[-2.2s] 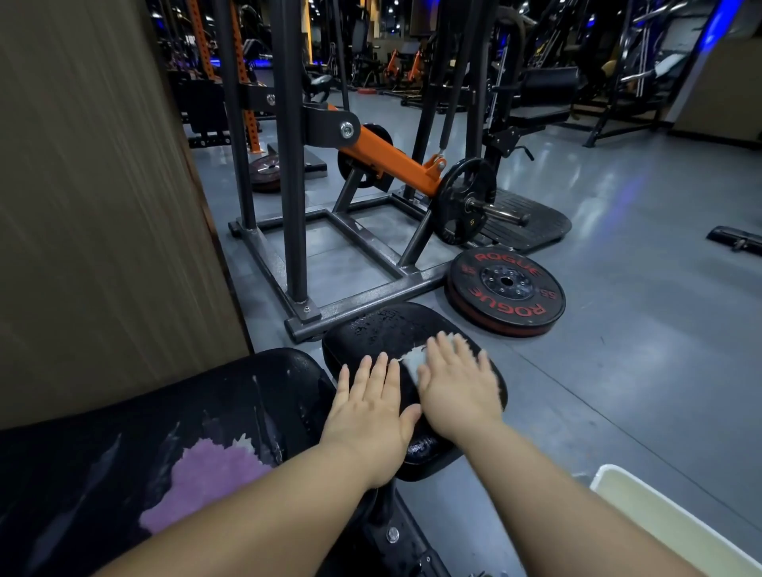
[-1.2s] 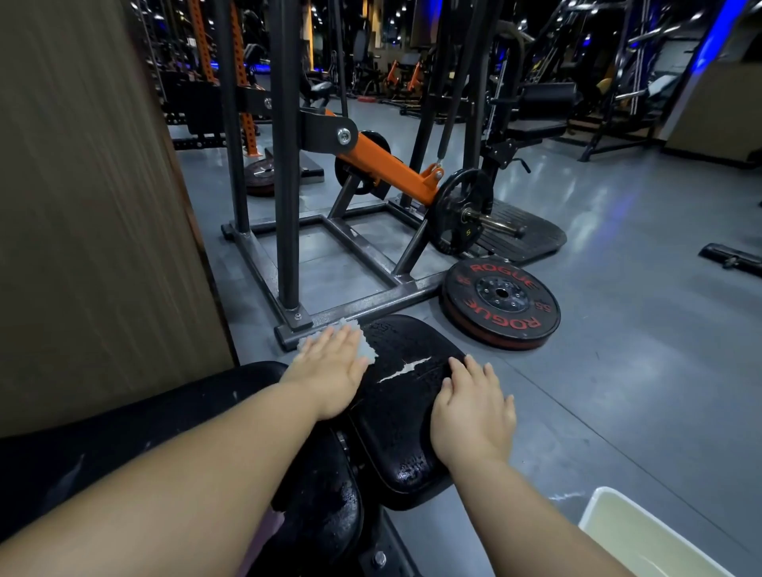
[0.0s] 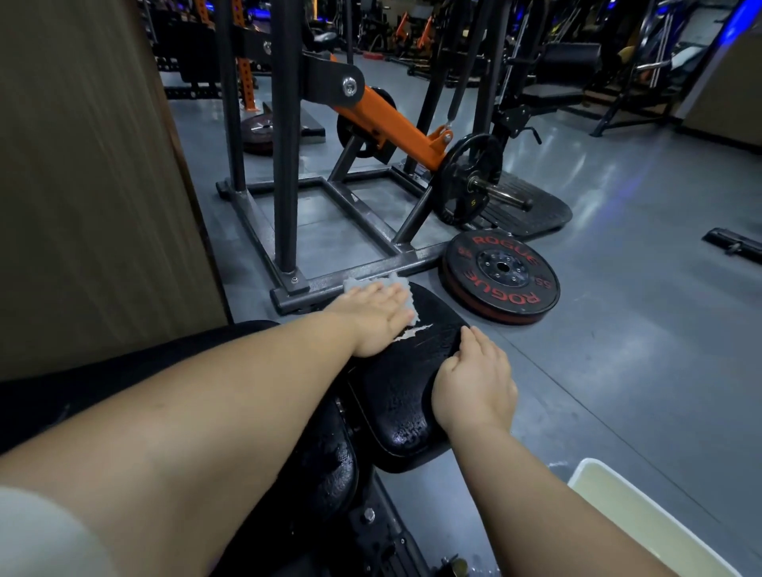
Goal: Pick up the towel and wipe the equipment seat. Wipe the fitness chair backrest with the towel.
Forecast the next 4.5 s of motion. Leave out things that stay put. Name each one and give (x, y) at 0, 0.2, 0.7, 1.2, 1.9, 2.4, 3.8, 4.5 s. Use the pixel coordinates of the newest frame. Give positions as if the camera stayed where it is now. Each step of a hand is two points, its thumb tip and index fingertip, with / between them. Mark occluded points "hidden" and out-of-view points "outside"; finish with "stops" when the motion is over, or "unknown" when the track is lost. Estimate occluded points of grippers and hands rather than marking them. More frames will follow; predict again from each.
light blue cloth with zigzag edges: (381, 297) (378, 295) (392, 294) (374, 338) (407, 386) (209, 326) (239, 447) (301, 461)
purple cloth: (160, 464) (160, 464) (160, 464) (160, 464) (160, 464) (172, 487) (415, 367) (415, 367)
left hand: (409, 309)/(407, 286) (414, 307)/(405, 282) (418, 299)/(412, 276) (409, 364)/(401, 327) (395, 398)/(417, 395) (198, 308)/(216, 318) (278, 506)/(276, 435) outside/(223, 526)
right hand: (464, 354)/(468, 323) (462, 353)/(468, 321) (465, 353)/(470, 321) (464, 355)/(470, 324) (476, 358)/(478, 340) outside/(177, 519) (279, 421)/(258, 429) (268, 483)/(263, 425)

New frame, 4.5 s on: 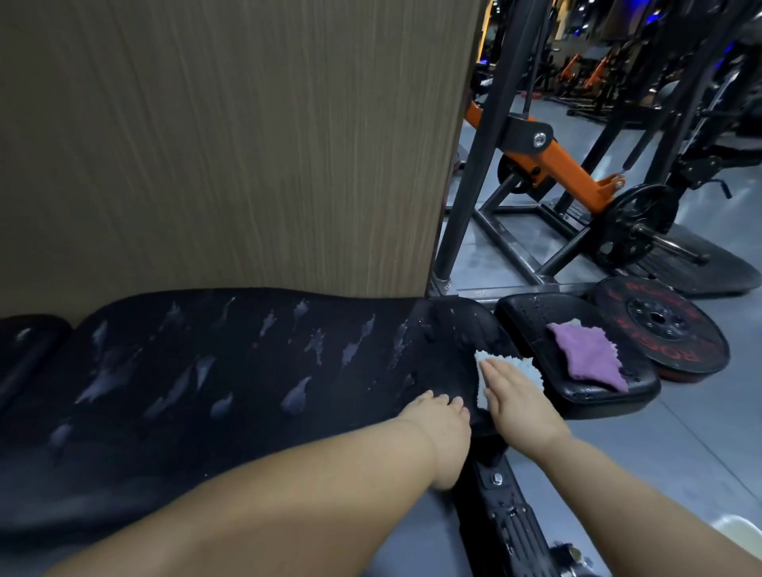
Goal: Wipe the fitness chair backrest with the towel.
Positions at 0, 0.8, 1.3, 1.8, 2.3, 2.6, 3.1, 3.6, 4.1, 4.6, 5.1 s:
light blue cloth with zigzag edges: (508, 378) (508, 387) (493, 344) (496, 358) (498, 362) (496, 353) (462, 307) (497, 356) (459, 309) (492, 361) (462, 309)
left hand: (444, 450)/(464, 395) (426, 450)/(470, 396) (386, 487)/(433, 460) (445, 392)/(464, 366) stops
right hand: (488, 383)/(483, 353) (491, 396)/(491, 358) (484, 350)/(479, 321) (486, 365)/(478, 333) (489, 373)/(483, 339) (488, 363)/(481, 332) (464, 303)/(460, 288) (490, 366)/(484, 332) (458, 308)/(456, 288) (481, 376)/(471, 346) (462, 307)/(459, 289)

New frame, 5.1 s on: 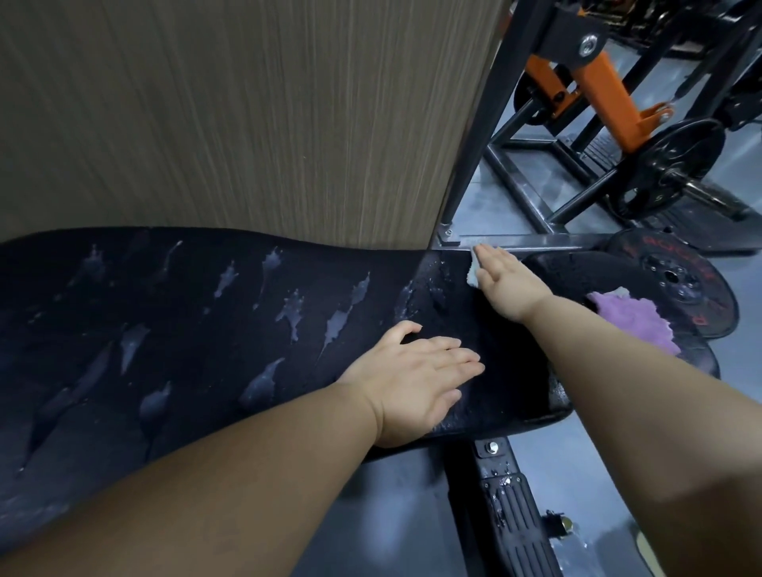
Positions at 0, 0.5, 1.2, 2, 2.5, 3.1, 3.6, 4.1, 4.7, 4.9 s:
light blue cloth with zigzag edges: (479, 269) (532, 370) (464, 268) (479, 278) (509, 376) (492, 374) (463, 320) (450, 264) (455, 302) (449, 265)
left hand: (459, 383)/(485, 353) (461, 385)/(486, 352) (458, 387)/(481, 357) (454, 388)/(475, 362) (446, 385)/(447, 372) (502, 387)/(505, 340) (469, 328)/(471, 288) (447, 261)/(447, 236) (457, 308)/(462, 273) (444, 264)/(442, 238)
right hand: (480, 268)/(476, 243) (525, 387)/(509, 344) (463, 268)/(459, 241) (467, 287)/(458, 256) (499, 405)/(476, 352) (527, 337)/(504, 306) (517, 335)/(497, 311) stops

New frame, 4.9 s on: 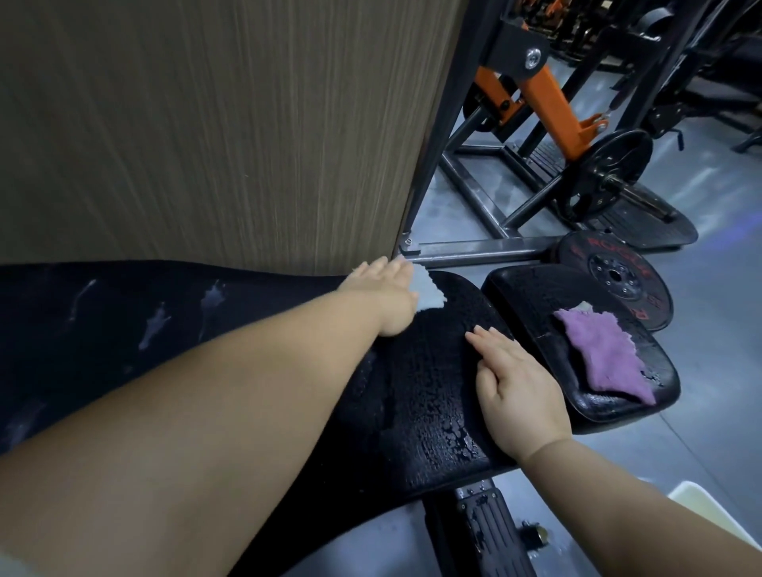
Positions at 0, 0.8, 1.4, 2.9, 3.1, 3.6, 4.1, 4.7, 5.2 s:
light blue cloth with zigzag edges: (414, 287) (431, 389) (403, 290) (368, 310) (367, 289) (372, 389) (366, 383) (350, 286) (361, 421)
left hand: (409, 287)/(406, 258) (430, 403)/(435, 347) (399, 296)/(395, 262) (369, 322)/(364, 283) (360, 293)/(356, 260) (375, 405)/(373, 344) (370, 397)/(369, 341) (342, 288)/(334, 256) (362, 440)/(366, 373)
right hand: (487, 366)/(467, 339) (488, 364)/(466, 333) (487, 364)/(467, 334) (443, 385)/(422, 359) stops

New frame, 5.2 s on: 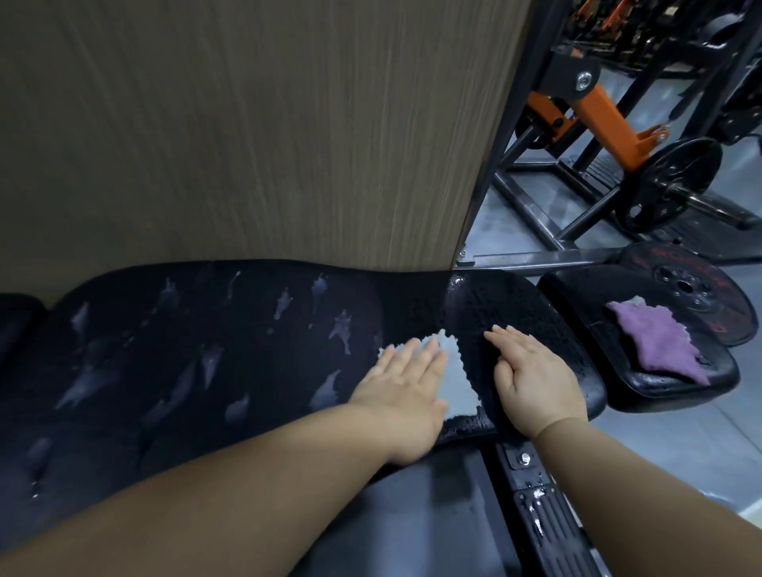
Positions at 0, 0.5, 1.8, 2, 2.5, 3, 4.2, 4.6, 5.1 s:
light blue cloth with zigzag edges: (438, 376) (429, 369) (422, 385) (412, 421) (387, 358) (376, 286) (378, 386) (356, 296) (345, 278)
left hand: (441, 389)/(441, 341) (430, 384)/(430, 337) (425, 401)/(422, 348) (415, 440)/(416, 382) (391, 371)/(387, 327) (376, 293)/(368, 265) (380, 401)/(382, 352) (356, 305)/(351, 274) (346, 282)/(338, 257)
right hand: (505, 355)/(486, 333) (506, 356)/(487, 333) (498, 356)/(486, 326) (486, 351)/(462, 318) (443, 346)/(441, 323) (445, 351)/(442, 329) (452, 351)/(443, 326) (452, 349)/(445, 329) (448, 350)/(445, 335)

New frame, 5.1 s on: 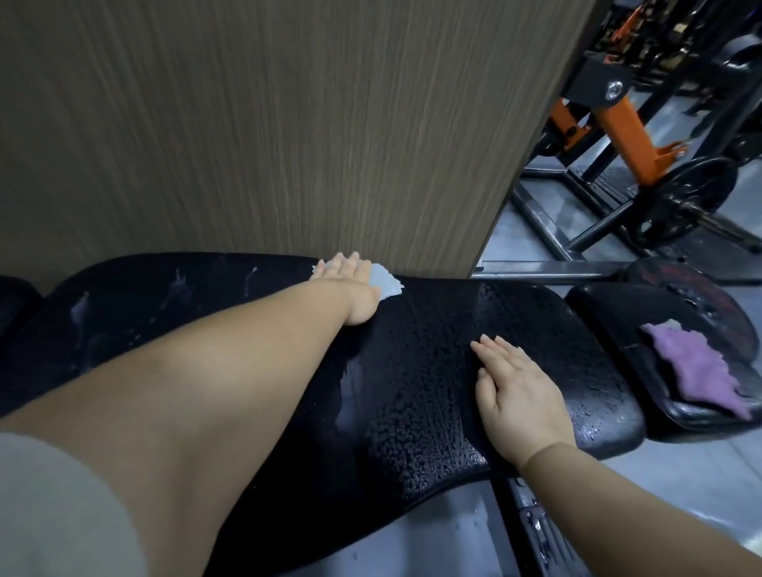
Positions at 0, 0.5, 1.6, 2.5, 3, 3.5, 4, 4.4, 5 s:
light blue cloth with zigzag edges: (369, 281) (392, 423) (367, 286) (366, 430) (346, 470) (326, 340) (325, 275) (324, 277) (336, 462)
left hand: (370, 285)/(361, 257) (394, 447)/(400, 383) (367, 295)/(359, 263) (366, 453)/(372, 389) (351, 498)/(355, 422) (329, 355)/(323, 312) (328, 281)/(318, 252) (328, 287)/(316, 256) (338, 491)/(343, 413)
right hand: (484, 369)/(476, 349) (488, 368)/(477, 339) (487, 373)/(476, 343) (481, 370)/(474, 338) (404, 379)/(407, 345) (408, 393)/(406, 346) (405, 388)/(405, 345) (409, 388)/(404, 342) (411, 379)/(406, 341)

